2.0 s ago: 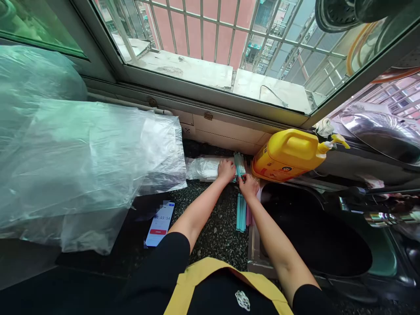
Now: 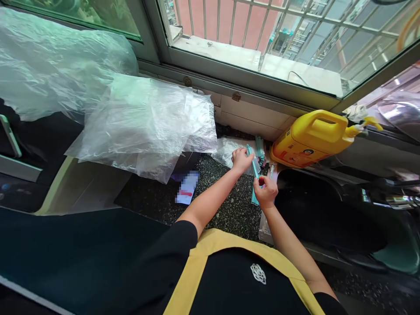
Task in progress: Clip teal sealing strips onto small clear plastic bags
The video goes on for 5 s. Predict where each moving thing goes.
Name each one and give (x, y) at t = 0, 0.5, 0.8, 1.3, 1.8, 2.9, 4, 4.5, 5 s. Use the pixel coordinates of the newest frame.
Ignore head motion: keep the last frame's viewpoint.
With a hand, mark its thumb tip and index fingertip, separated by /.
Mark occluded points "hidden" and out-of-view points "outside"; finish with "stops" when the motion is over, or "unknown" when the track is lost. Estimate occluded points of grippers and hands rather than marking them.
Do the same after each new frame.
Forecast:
teal sealing clip: (253, 164) (251, 184) (245, 195) (233, 208) (225, 208) (221, 200) (227, 201) stops
clear plastic bag: (231, 155) (236, 182) (241, 196) (234, 204) (227, 208) (218, 211) (218, 205) (219, 209) (218, 209)
left hand: (253, 154)/(250, 154) (249, 173)/(246, 168) (243, 185)/(241, 179) (231, 198)/(229, 192) (224, 198)/(224, 195) (222, 197)/(219, 199) (206, 181)/(217, 187) (219, 188)/(222, 198) (221, 185)/(222, 197)
right hand: (257, 178)/(257, 180) (255, 204)/(256, 207) (252, 219)/(253, 223) (243, 233)/(243, 236) (237, 230)/(238, 233) (221, 207)/(226, 206) (231, 211)/(233, 211) stops

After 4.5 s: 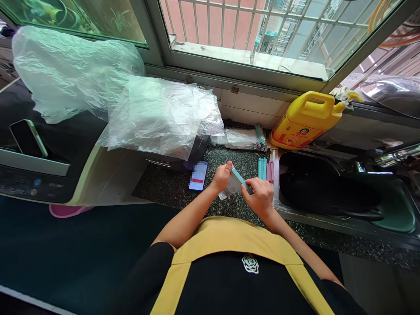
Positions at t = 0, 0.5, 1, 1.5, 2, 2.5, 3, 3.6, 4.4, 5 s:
clear plastic bag: (230, 186) (230, 186) (229, 187) (231, 187) (230, 187) (230, 188) (230, 189) (230, 189) (231, 189) (222, 187)
left hand: (231, 161)/(233, 174) (232, 160)/(232, 173) (233, 159)/(233, 173) (231, 160)/(233, 172) (231, 157)/(232, 171) (232, 158)/(231, 170) (230, 158)/(231, 171) (230, 158)/(230, 171) (226, 161)/(228, 172) (210, 166)/(212, 173)

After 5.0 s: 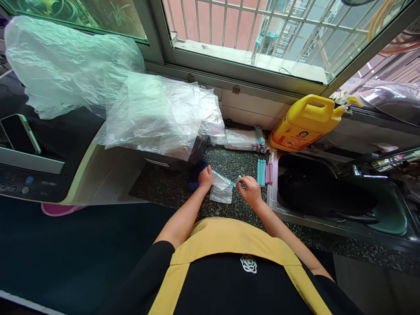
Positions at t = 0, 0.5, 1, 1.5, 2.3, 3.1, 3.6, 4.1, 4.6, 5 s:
teal sealing clip: (235, 184) (240, 183) (245, 184) (250, 184) (254, 185) (257, 187) (259, 185) (260, 184) (254, 185) (252, 185)
clear plastic bag: (221, 188) (222, 186) (223, 184) (225, 184) (227, 185) (229, 185) (231, 182) (229, 184) (227, 185) (225, 185)
left hand: (209, 166)/(211, 173) (213, 164)/(214, 172) (212, 160)/(214, 170) (211, 158)/(213, 168) (215, 159)/(217, 169) (219, 158)/(220, 169) (217, 156)/(221, 170) (214, 155)/(220, 167) (220, 155)/(222, 165) (221, 157)/(222, 166)
right hand: (238, 182)/(237, 183) (244, 183)/(244, 184) (254, 186)/(253, 185) (263, 191)/(263, 188) (263, 190)/(263, 187) (250, 185)/(250, 182) (253, 184)/(253, 181) (254, 183)/(255, 179) (249, 185)/(249, 182) (249, 186)/(249, 182)

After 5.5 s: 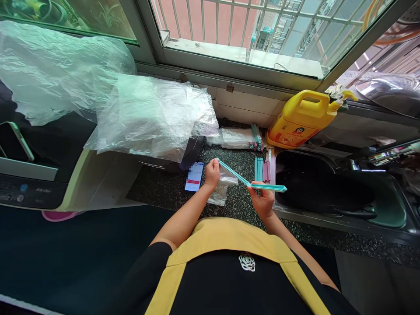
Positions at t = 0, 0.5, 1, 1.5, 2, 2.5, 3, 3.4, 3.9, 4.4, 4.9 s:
teal sealing clip: (250, 185) (241, 176) (235, 174) (235, 173) (234, 173) (232, 173) (233, 173) (234, 174) (234, 175) (241, 175) (251, 173)
clear plastic bag: (222, 186) (223, 185) (223, 185) (224, 184) (224, 185) (226, 187) (226, 188) (226, 188) (227, 188) (228, 188) (234, 188)
left hand: (216, 157)/(219, 166) (218, 157)/(219, 166) (219, 156)/(219, 167) (220, 159)/(220, 169) (230, 162)/(222, 169) (232, 164)/(223, 171) (232, 164)/(224, 170) (233, 164)/(225, 171) (233, 164)/(225, 170) (240, 162)/(231, 169) (250, 161)/(243, 166)
right hand: (249, 187)/(250, 185) (248, 186)/(247, 182) (245, 186)/(242, 183) (243, 186)/(241, 183) (243, 187)/(242, 184) (240, 187)/(238, 187) (239, 189)/(238, 190) (240, 190)/(239, 190) (240, 189)/(239, 188) (246, 188)/(246, 187) (252, 184)/(252, 185)

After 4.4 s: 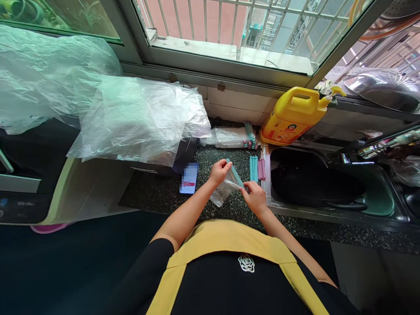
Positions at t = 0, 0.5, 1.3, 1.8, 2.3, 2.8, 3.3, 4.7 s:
teal sealing clip: (236, 175) (246, 172) (251, 168) (252, 168) (252, 168) (251, 171) stops
clear plastic bag: (224, 189) (229, 188) (233, 192) (233, 192) (234, 191) (232, 186) (228, 184) (247, 181)
left hand: (234, 162)/(225, 169) (245, 160)/(238, 165) (244, 176)/(250, 169) (245, 175)/(252, 170) (245, 175)/(251, 170) (238, 167)/(244, 162) (224, 163)/(229, 159) (241, 165)/(242, 165)
right hand: (241, 187)/(241, 186) (248, 182)/(248, 183) (252, 177)/(253, 179) (252, 177)/(254, 178) (252, 178)/(255, 177) (254, 174)/(253, 178) (241, 177)/(237, 182) (261, 170)/(261, 170)

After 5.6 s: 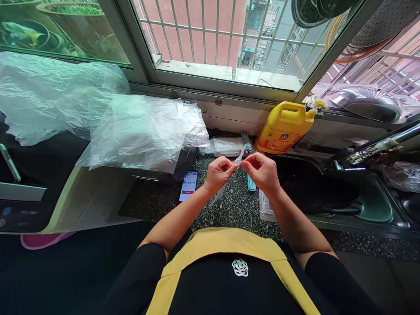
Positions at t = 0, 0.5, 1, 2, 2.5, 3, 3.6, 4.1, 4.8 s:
clear plastic bag: (231, 173) (232, 170) (231, 167) (179, 134) (160, 125) (153, 135) (155, 135) (151, 130) (151, 130)
left hand: (239, 165)/(231, 171) (238, 167)/(231, 173) (238, 169)/(230, 171) (126, 79)/(127, 93) (122, 86)/(123, 93) (131, 101)/(128, 99) (118, 98)/(112, 97) (158, 50)/(156, 54) (249, 128)/(247, 132)
right hand: (240, 162)/(245, 165) (238, 156)/(239, 166) (241, 162)/(245, 166) (202, 77)/(204, 80) (180, 84)/(179, 85) (179, 100)/(178, 99) (186, 99)/(188, 98) (227, 97)/(228, 101) (259, 141)/(257, 142)

